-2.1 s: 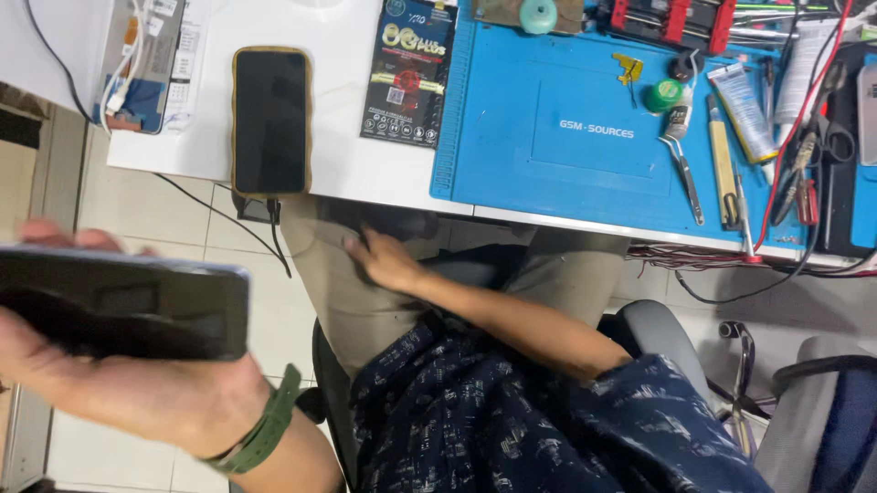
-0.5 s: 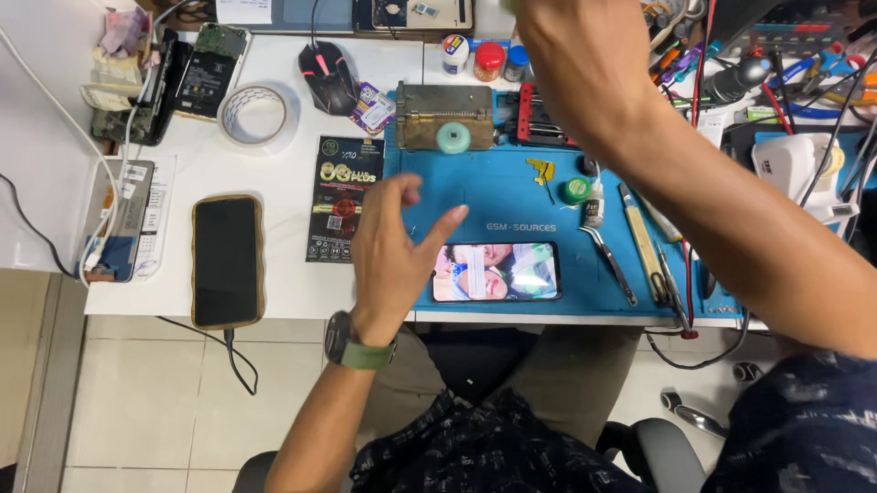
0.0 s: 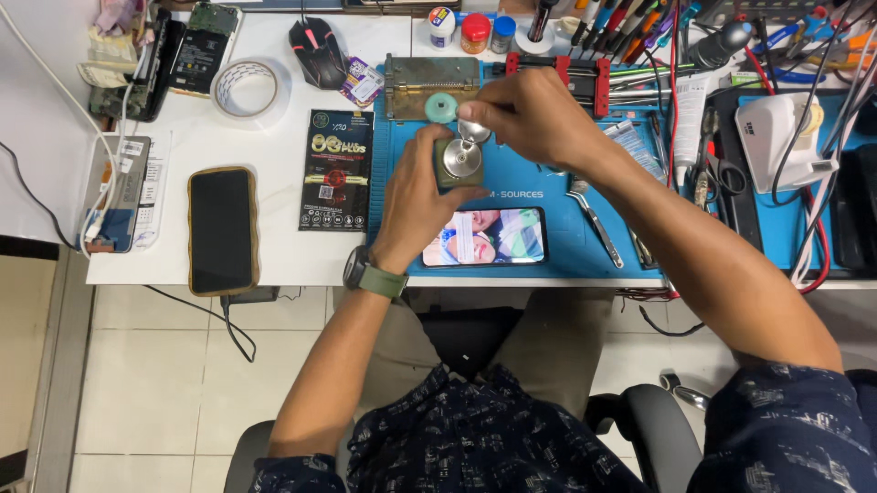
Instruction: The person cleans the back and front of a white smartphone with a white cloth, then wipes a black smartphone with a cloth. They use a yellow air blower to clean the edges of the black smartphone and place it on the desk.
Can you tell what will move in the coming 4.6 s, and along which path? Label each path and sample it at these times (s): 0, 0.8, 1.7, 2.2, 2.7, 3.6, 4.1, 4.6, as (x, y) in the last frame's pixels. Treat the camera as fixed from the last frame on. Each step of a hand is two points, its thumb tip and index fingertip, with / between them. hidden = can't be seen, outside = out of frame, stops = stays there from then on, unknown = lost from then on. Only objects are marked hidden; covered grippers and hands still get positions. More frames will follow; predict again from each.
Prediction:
yellowish pump bottle with metal lid: (459, 163) (463, 144) (454, 155) (457, 152) (458, 150) (462, 162) (451, 167) (451, 167)
crumpled white tissue: hidden hidden hidden hidden (550, 484) (442, 131) (441, 132) (448, 134)
black charging cable: (227, 322) (227, 322) (227, 322) (227, 322) (227, 322) (227, 322) (227, 322) (240, 340)
left hand: (492, 199)/(451, 148) (485, 174)/(463, 133) (482, 193)/(451, 139) (483, 191)/(453, 138) (482, 190)/(454, 135) (482, 190)/(451, 137) (300, 236)/(272, 230) (242, 323)/(220, 328)
right hand: (461, 118)/(494, 141) (670, 386)/(657, 385) (815, 164)/(814, 152) outside/(865, 247) outside/(529, 477) (474, 143)/(454, 137) (472, 158)/(450, 141) (478, 157)/(457, 139)

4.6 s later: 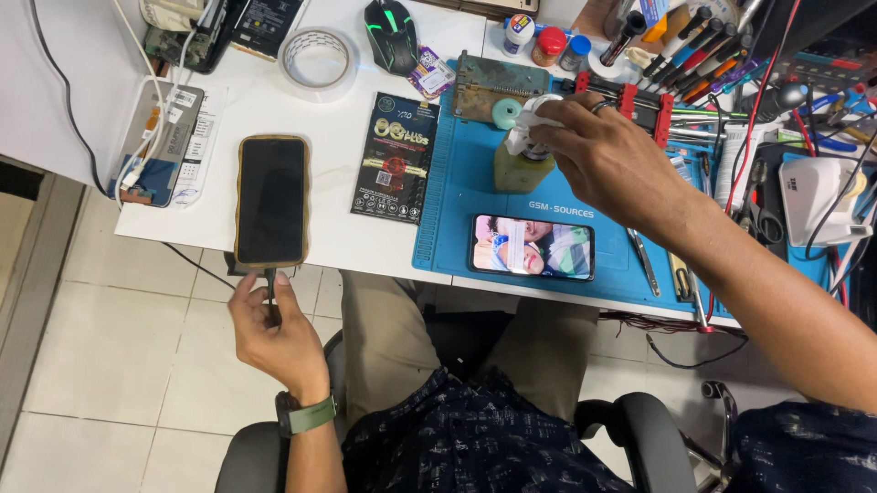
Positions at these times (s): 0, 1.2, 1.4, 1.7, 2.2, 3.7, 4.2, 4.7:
smartphone with silver-blue frame: (533, 248) (533, 248) (533, 248) (533, 248) (533, 248) (510, 274) (519, 298) (526, 309)
crumpled white tissue: (528, 130) (528, 129) (525, 130) (528, 127) (526, 127) (489, 324) (452, 361) (471, 310)
left hand: (278, 287)/(256, 288) (461, 324)/(461, 307) (557, 306)/(536, 246) (545, 262)/(521, 224) (529, 245)/(470, 158) (478, 239)/(550, 238) (479, 280)/(522, 274) (485, 291)/(515, 275)
right hand: (553, 157)/(536, 136) (555, 160)/(538, 132) (552, 158)/(534, 133) (552, 157)/(537, 131) (551, 152)/(536, 132) (529, 360)/(496, 326) (515, 365)/(487, 334) (525, 367)/(487, 354)

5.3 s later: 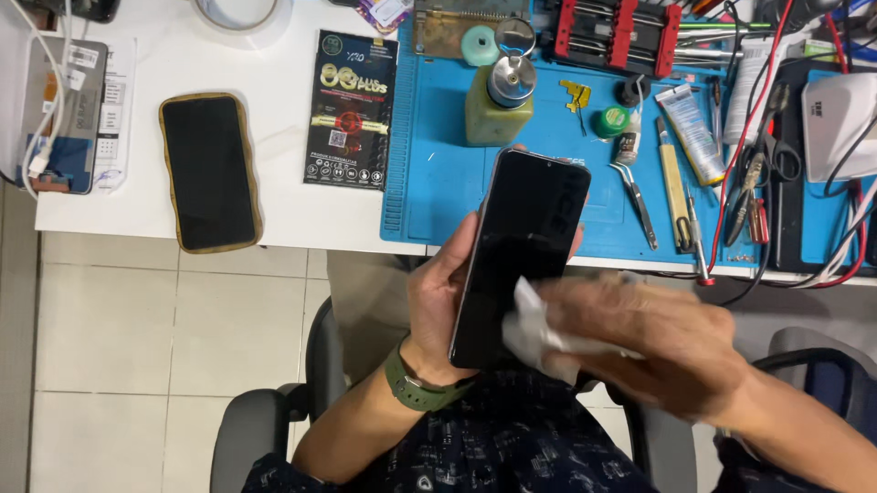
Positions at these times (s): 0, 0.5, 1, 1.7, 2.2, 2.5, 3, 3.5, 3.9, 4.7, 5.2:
smartphone with silver-blue frame: (519, 260) (502, 273) (493, 324) (501, 330) (511, 285) (471, 238) (403, 229) (487, 284) (501, 275) (555, 225) (530, 214)
crumpled white tissue: (537, 333) (443, 333) (524, 259) (487, 228) (431, 304) (498, 226) (472, 310) (489, 203) (478, 206) (676, 213) (676, 213)
yellow glue tube: (691, 133) (691, 133) (691, 133) (691, 133) (691, 133) (691, 133) (691, 133) (691, 133) (691, 133) (692, 131) (763, 305)
left hand: (471, 232)/(524, 212) (446, 253)/(487, 249) (423, 289)/(498, 236) (422, 272)/(498, 278) (436, 237)/(519, 236) (454, 254)/(475, 194) (412, 262)/(331, 168) (422, 269)/(484, 203) (427, 241)/(499, 245) (568, 274)/(504, 188) (541, 296)/(529, 248)
right hand: (551, 368)/(550, 313) (511, 363)/(463, 342) (528, 354)/(505, 330) (512, 357)/(476, 312) (512, 305)/(469, 291) (516, 256)/(496, 243) (480, 360)/(476, 325) (484, 264)/(482, 235) (504, 284)/(479, 264) (688, 167)/(706, 152) (680, 290)/(704, 277)

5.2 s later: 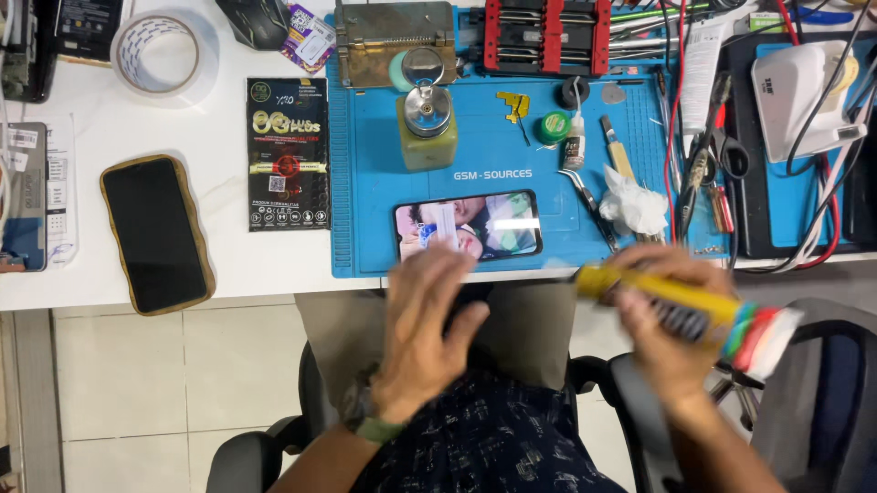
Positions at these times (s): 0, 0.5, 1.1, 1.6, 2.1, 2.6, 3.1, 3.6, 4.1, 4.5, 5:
smartphone with silver-blue frame: (469, 227) (469, 227) (468, 228) (489, 237) (483, 223) (489, 229) (494, 249) (486, 252) (478, 260) (472, 265) (462, 271)
yellow glue tube: (685, 315) (698, 344) (651, 314) (495, 286) (445, 256) (467, 251) (501, 242) (528, 218) (560, 194) (579, 190) (595, 191)
small white glue cap: (555, 270) (530, 198) (504, 119) stops
left hand: (484, 314)/(467, 265) (477, 235)/(450, 283) (457, 250)/(396, 208) (454, 256)/(443, 241) (451, 251)/(441, 231) (446, 254)/(443, 236) (459, 270)/(440, 252) (454, 266)/(436, 252) (447, 272)/(431, 256) (444, 276)/(426, 260) (435, 283)/(415, 269)
right hand: (626, 293)/(651, 277) (654, 333)/(655, 308) (632, 302)/(643, 266) (521, 328)/(530, 308) (482, 321)/(490, 296) (494, 318)/(502, 295) (519, 309)/(523, 292) (533, 292)/(537, 274) (551, 276)/(558, 257) (564, 272)/(569, 256) (576, 267)/(586, 252)

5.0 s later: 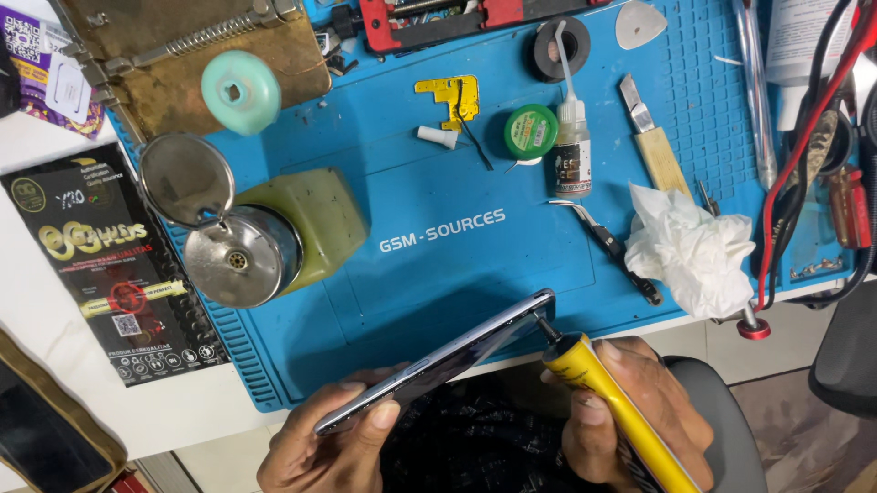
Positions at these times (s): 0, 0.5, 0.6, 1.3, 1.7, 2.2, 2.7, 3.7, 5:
smartphone with silver-blue frame: (436, 362) (437, 356) (443, 359) (488, 392) (489, 388) (494, 379) (490, 378) (482, 369) (478, 336)
yellow glue tube: (619, 411) (684, 402) (686, 406) (571, 492) (561, 478) (576, 468) (572, 466) (595, 453) outside
left hand: (396, 411)/(363, 399) (394, 409)/(357, 397) (395, 416)/(355, 403) (492, 423)/(480, 379) (485, 419)/(477, 386) (496, 407)/(472, 374) (495, 402)/(469, 374) (495, 398)/(463, 369) (445, 380)/(395, 364)
right hand: (597, 393)/(612, 350) (654, 382)/(694, 330) (660, 395)/(762, 331) outside/(573, 440) (548, 476)/(556, 427) (557, 465)/(566, 415) (555, 463)/(566, 410) (575, 447)/(590, 401) (460, 475)/(474, 416)

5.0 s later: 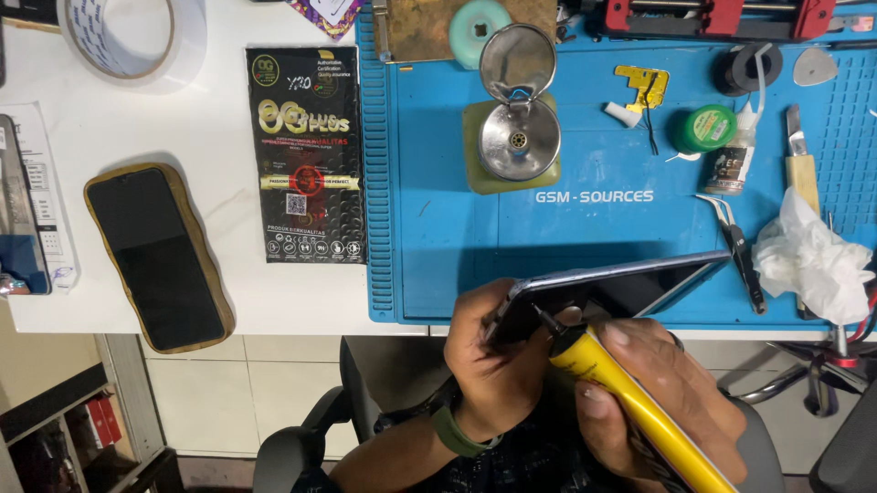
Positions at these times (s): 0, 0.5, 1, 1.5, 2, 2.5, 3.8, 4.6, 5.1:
smartphone with silver-blue frame: (607, 292) (610, 298) (608, 301) (603, 299) (594, 300) (573, 303) (549, 303) (616, 367) (619, 323)
yellow glue tube: (641, 411) (631, 408) (638, 407) (670, 399) (698, 392) (729, 387) (785, 387) (787, 404) (692, 430)
left hand: (558, 327)/(519, 301) (550, 332)/(516, 307) (553, 333)/(514, 309) (560, 336)/(508, 308) (555, 331)/(498, 305) (539, 334)/(473, 308) (518, 332)/(446, 308) (606, 400)/(575, 311) (603, 372)/(590, 313)
right hand: (597, 390)/(622, 341) (591, 385)/(611, 344) (594, 383)/(610, 338) (625, 376)/(647, 336) (650, 362)/(670, 324) (681, 354)/(700, 321) (742, 329)/(751, 310) (746, 371)/(701, 300) (649, 405)/(668, 359)

